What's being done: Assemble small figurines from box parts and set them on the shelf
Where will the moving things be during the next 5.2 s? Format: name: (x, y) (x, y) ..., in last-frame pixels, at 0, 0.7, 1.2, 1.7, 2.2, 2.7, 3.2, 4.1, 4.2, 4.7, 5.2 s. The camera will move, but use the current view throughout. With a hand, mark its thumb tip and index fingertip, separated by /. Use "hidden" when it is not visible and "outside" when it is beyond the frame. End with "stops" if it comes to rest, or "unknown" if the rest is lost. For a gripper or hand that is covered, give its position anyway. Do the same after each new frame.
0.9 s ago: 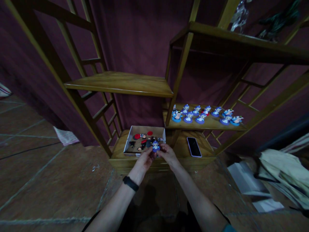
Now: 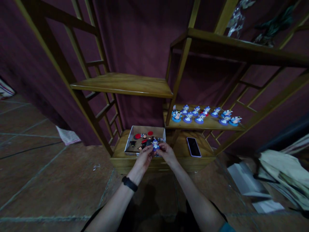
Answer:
purple and white figurine on round base: (156, 146) (143, 152) (154, 181) (171, 200) (178, 209) (177, 222) (181, 212) (179, 202) (177, 201) (173, 197) (172, 202)
left hand: (154, 148)/(154, 146) (144, 160)/(141, 153) (155, 197)/(151, 180) (175, 225)/(166, 194) outside/(175, 201) outside/(173, 213) outside/(180, 214) (187, 219)/(176, 202) (185, 218)/(172, 200) (176, 222)/(167, 197) (175, 223)/(161, 200)
right hand: (157, 150)/(158, 147) (146, 157)/(147, 154) (158, 193)/(158, 185) (179, 217)/(174, 202) (192, 224)/(183, 206) outside/(182, 218) (192, 227)/(185, 209) (188, 218)/(184, 198) (187, 216)/(182, 196) (180, 214)/(176, 193) (181, 221)/(175, 197)

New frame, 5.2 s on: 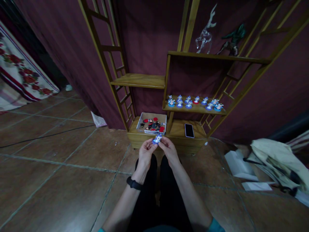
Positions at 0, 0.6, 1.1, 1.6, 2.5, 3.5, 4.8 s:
purple and white figurine on round base: (157, 139) (159, 144) (158, 141) (156, 142) (154, 142) (155, 144) (155, 147)
left hand: (157, 146)/(153, 139) (158, 150)/(155, 145) (156, 148)/(154, 142) (155, 149)/(155, 143) (154, 149)/(153, 145) (156, 152)/(155, 144) (156, 153)/(153, 144)
right hand: (159, 143)/(159, 137) (162, 142)/(160, 139) (161, 147)/(160, 142) (159, 148)/(159, 142) (157, 147)/(156, 142) (159, 151)/(159, 144) (158, 151)/(158, 144)

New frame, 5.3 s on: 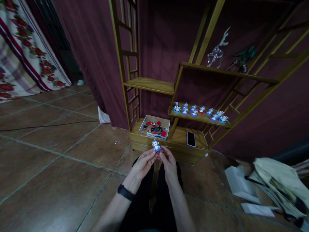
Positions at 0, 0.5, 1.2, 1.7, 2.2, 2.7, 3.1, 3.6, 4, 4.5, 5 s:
purple and white figurine on round base: (156, 146) (157, 146) (157, 148) (160, 150) (160, 153) (161, 156) (159, 153) (159, 150) stops
left hand: (156, 153)/(157, 148) (154, 153)/(155, 151) (157, 155)/(157, 150) (159, 155)/(158, 149) (157, 154)/(156, 149) (159, 156)/(157, 149) (156, 154)/(157, 149) (156, 154)/(156, 149) (159, 159)/(160, 151) stops

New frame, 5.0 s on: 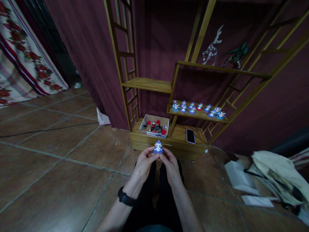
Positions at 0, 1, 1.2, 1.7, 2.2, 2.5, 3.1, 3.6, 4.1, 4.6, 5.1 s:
purple and white figurine on round base: (158, 147) (156, 147) (156, 148) (164, 144) (160, 137) (161, 138) (162, 142) (163, 141) (167, 145) stops
left hand: (159, 155)/(157, 148) (157, 156)/(155, 148) (156, 157)/(155, 148) (164, 151)/(161, 143) (159, 144)/(159, 140) (158, 145)/(159, 143) (158, 144)/(162, 145) (163, 149)/(162, 145) (167, 152)/(164, 144) stops
right hand: (162, 155)/(162, 148) (159, 156)/(161, 149) (158, 158)/(160, 149) (166, 151)/(166, 144) (168, 144)/(167, 140) (168, 145)/(168, 142) (168, 147)/(168, 145) (172, 147)/(169, 144) (171, 151)/(171, 144) stops

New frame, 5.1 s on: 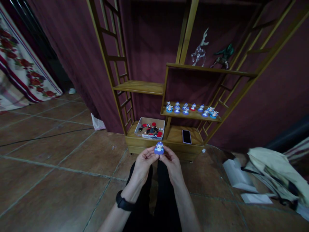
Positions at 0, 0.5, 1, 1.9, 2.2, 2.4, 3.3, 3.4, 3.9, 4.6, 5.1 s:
purple and white figurine on round base: (159, 148) (161, 148) (160, 146) (159, 143) stops
left hand: (159, 156)/(156, 148) (159, 155)/(157, 149) (159, 152)/(157, 146) (158, 148)/(157, 144) stops
right hand: (161, 156)/(163, 146) (163, 155)/(164, 147) (161, 152)/(161, 145) (159, 148)/(159, 143) stops

